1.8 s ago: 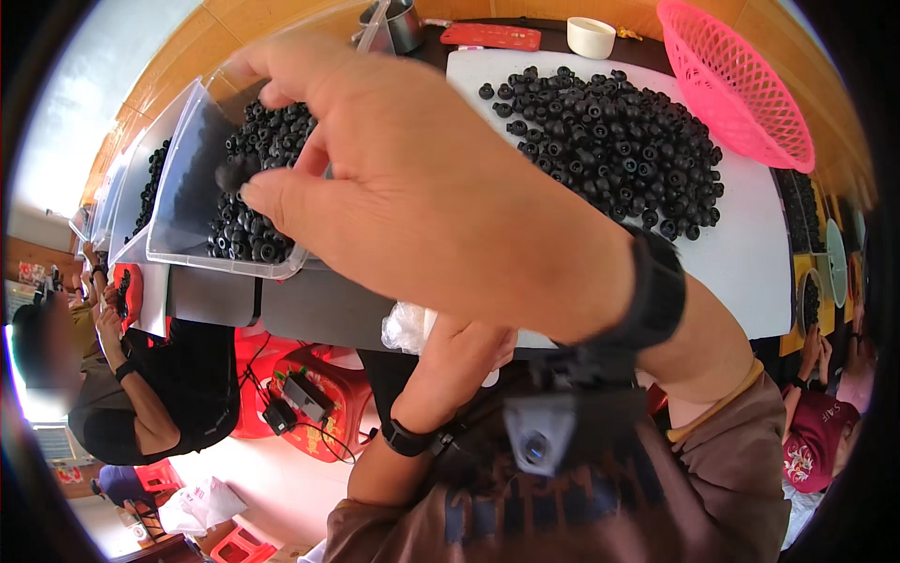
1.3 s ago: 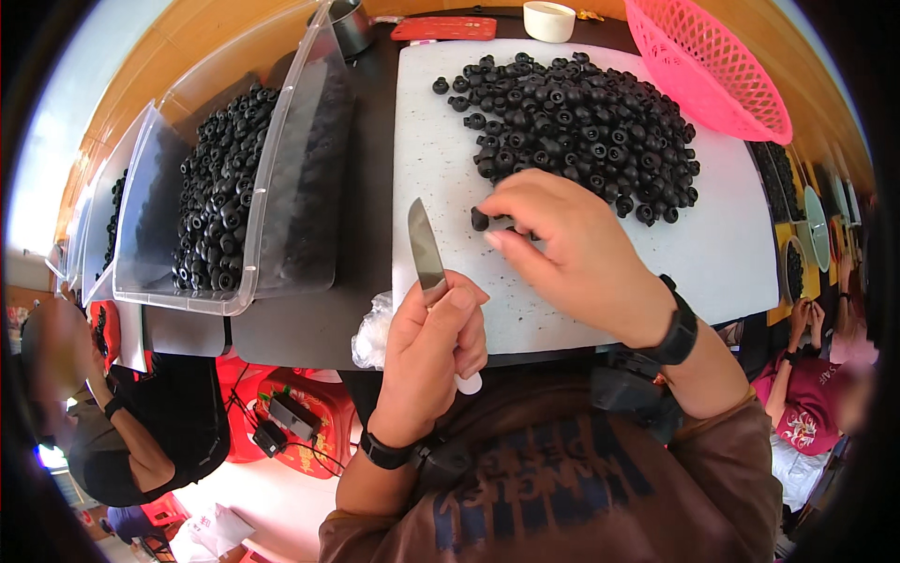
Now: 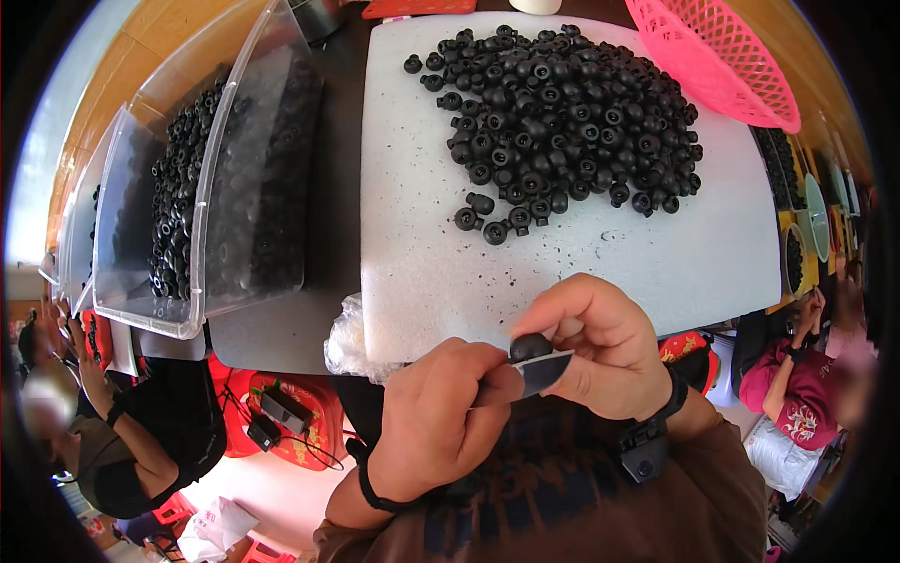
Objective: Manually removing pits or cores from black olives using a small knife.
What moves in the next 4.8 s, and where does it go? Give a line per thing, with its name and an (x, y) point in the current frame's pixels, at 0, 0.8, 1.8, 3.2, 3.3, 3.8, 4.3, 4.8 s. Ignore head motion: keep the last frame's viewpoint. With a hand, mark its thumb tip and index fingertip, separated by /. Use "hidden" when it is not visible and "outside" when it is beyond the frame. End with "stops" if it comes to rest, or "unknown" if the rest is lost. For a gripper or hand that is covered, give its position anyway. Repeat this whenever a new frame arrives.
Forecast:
small knife: (517, 380) (541, 385) (488, 343) (563, 402) (565, 401) (481, 360) (509, 354) (391, 218)
black olive-like piece: (530, 349) (539, 363) (569, 392) (553, 381) (554, 381) (580, 398) (557, 402) (323, 308)
left hand: (503, 376)/(500, 359) (516, 377)/(500, 360) (508, 377)/(507, 373) (536, 393)/(518, 375) (537, 394)/(519, 375) (495, 378)/(496, 371) (529, 398)/(525, 394) (430, 302)/(446, 319)
right hand: (545, 375)/(520, 326) (546, 389)/(539, 346) (569, 411)/(569, 375) (543, 417)/(549, 395) (543, 423)/(547, 405) (556, 423)/(560, 396) (544, 418)/(545, 394) (337, 348)/(300, 289)

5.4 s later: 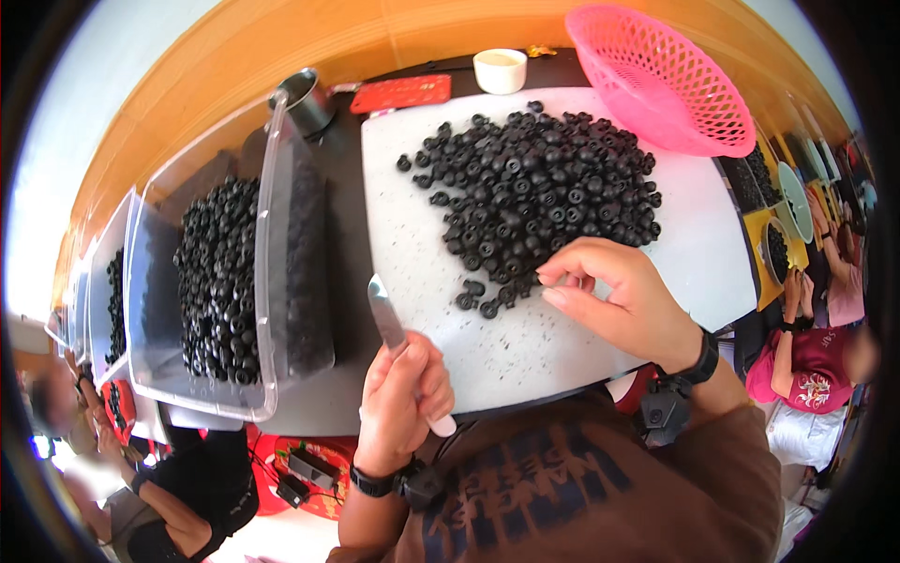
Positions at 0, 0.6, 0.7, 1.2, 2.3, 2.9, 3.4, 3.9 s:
small knife: (392, 331) (358, 275) (364, 259) (385, 251) (374, 256) (371, 258) (376, 251) (375, 272)
left hand: (417, 345)/(431, 357) (389, 290)/(401, 301) (392, 273)/(403, 287) (410, 264)/(416, 273) (393, 267)/(401, 277) (391, 266)/(402, 275) (394, 267)/(403, 275) (404, 266)/(416, 276)

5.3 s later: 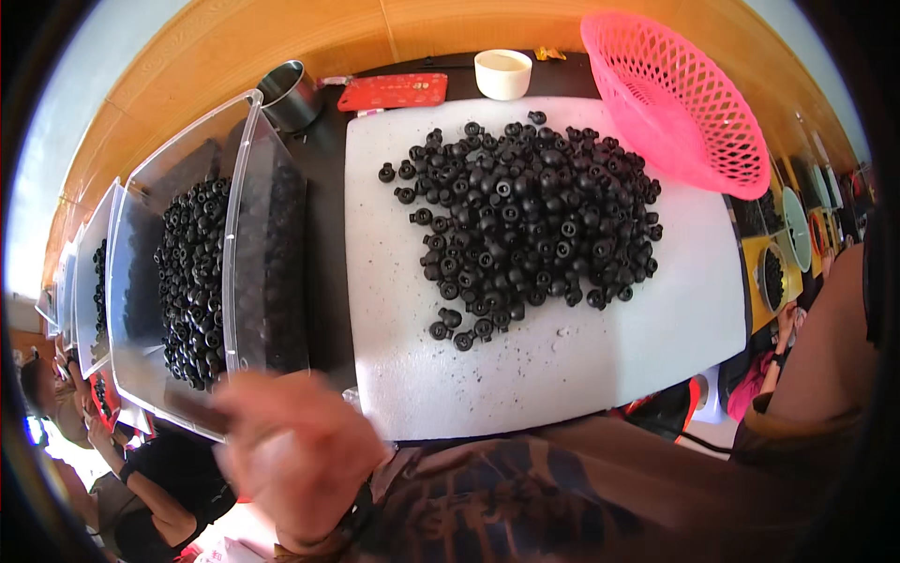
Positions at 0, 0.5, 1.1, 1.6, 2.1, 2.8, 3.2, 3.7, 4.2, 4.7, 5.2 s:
small knife: (208, 415) (202, 461) (203, 538) (356, 315) (350, 320) (396, 318) (405, 324) (395, 331) (479, 386) (485, 389) (494, 406)
black olive-like piece: hidden hidden hidden hidden hidden (468, 333) (474, 358) (488, 342) (486, 363) (490, 363) (498, 384)
right hand: (626, 324)/(572, 265) (762, 269)/(724, 207) (533, 274)/(523, 243) (485, 314)/(488, 290) (469, 355)/(453, 333) (483, 346)/(471, 325) (495, 382)/(468, 343) (502, 373)/(474, 323) (498, 389)/(463, 344) (503, 391)/(489, 351) (507, 418)/(492, 389)

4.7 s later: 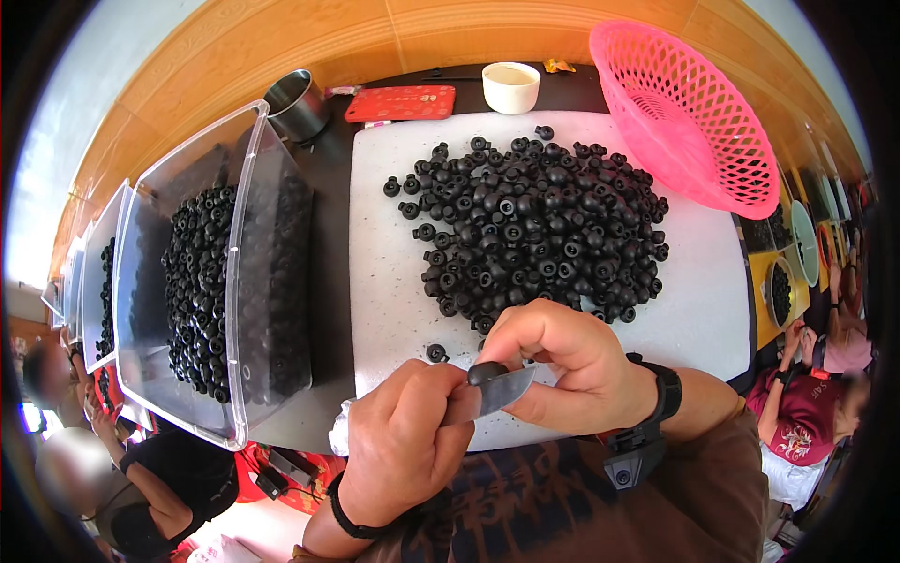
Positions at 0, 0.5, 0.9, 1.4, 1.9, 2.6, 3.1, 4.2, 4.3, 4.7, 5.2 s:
small knife: (482, 398) (491, 416) (392, 364) (386, 349) (369, 344) (352, 339) (469, 438) (415, 343) (406, 335) (388, 333) (368, 330)
black olive-like piece: (487, 373) (494, 395) (506, 409) (455, 430) hidden hidden hidden hidden hidden hidden hidden
black olive-like piece: (436, 353) (436, 353) (436, 353) hidden hidden (429, 369) (462, 416) (497, 441) (483, 443) (231, 384) hidden
left hand: (462, 396)/(454, 383) (464, 395)/(454, 382) (430, 388)/(438, 398) (422, 379)/(440, 402) (374, 346)/(382, 359) (381, 356)/(391, 364) (454, 422)/(439, 417) (432, 367)/(424, 366) (424, 362)/(423, 368) (402, 354)/(407, 356) (397, 352)/(404, 353)
right hand: (499, 401)/(485, 361) (502, 429)/(487, 399) (511, 424)/(501, 399) (461, 450)/(453, 422) (206, 317)/(196, 242) (445, 384)/(441, 366) (487, 438)/(466, 397) (495, 453)/(488, 429) (490, 452)/(479, 429) (255, 415)/(253, 366) (493, 384)/(488, 359)

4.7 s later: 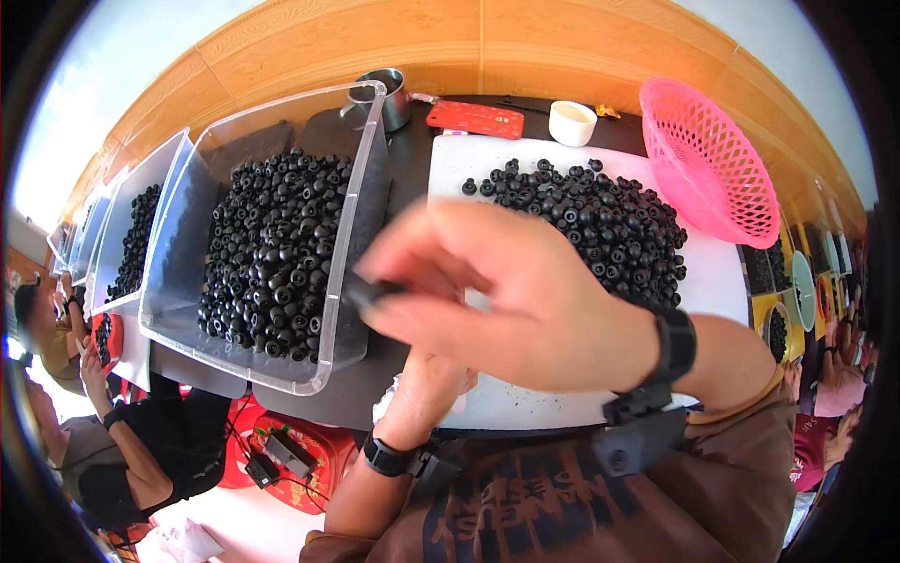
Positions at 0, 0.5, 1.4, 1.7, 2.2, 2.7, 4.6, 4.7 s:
small knife: (461, 305) (437, 304) (495, 400) (562, 423) (560, 416) (561, 421) hidden hidden
black olive-like piece: hidden hidden (573, 367) (564, 387) (565, 387) (567, 393) (281, 245) (278, 243)
left hand: (469, 327)/(473, 329) (463, 326)/(467, 329) (525, 388)/(522, 374) (542, 411)/(537, 398) (543, 406)/(537, 388) (546, 408)/(540, 390) (458, 348)/(465, 361) (460, 348)/(466, 361)
right hand: (394, 325)/(394, 282) (558, 348)/(557, 324) (580, 386)/(571, 354) (581, 400)/(564, 366) (582, 409)/(565, 374) (577, 413)/(567, 384) (326, 285)/(334, 233) (326, 280)/(334, 226)

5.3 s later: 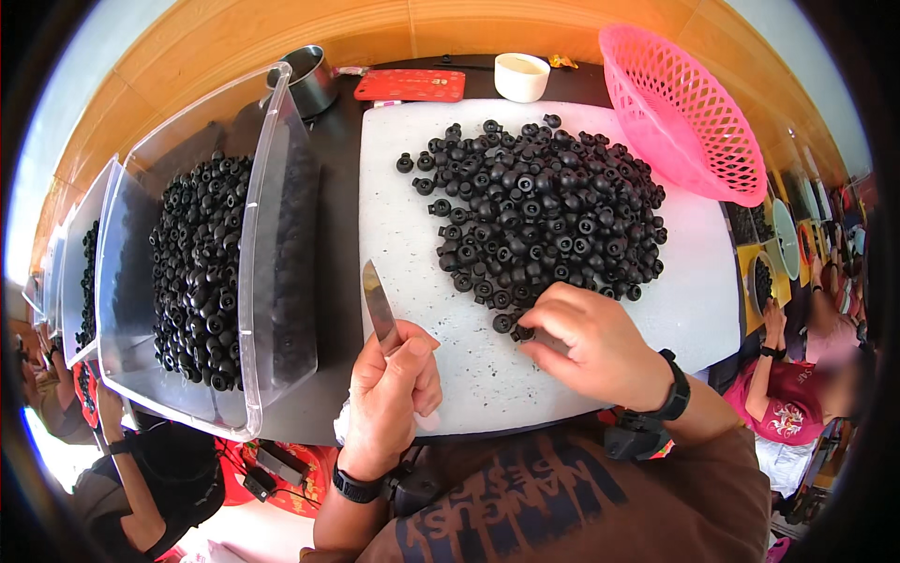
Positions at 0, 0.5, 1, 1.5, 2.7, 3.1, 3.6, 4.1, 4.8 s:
small knife: (381, 318) (381, 320) (381, 322) (486, 372) (447, 359) (447, 372) (512, 405) (512, 405) hidden
black olive-like piece: (522, 332) (543, 339) (516, 363) (526, 374) (517, 378) (521, 370) (525, 374) (526, 378) (528, 386)
right hand: (534, 348)/(537, 328) (550, 350)/(552, 332) (533, 360)/(509, 343) (543, 370)/(524, 352) (528, 386)/(511, 363) (532, 381)/(518, 357) (542, 386)/(521, 357) (541, 396)/(522, 365) (555, 411)/(524, 373)

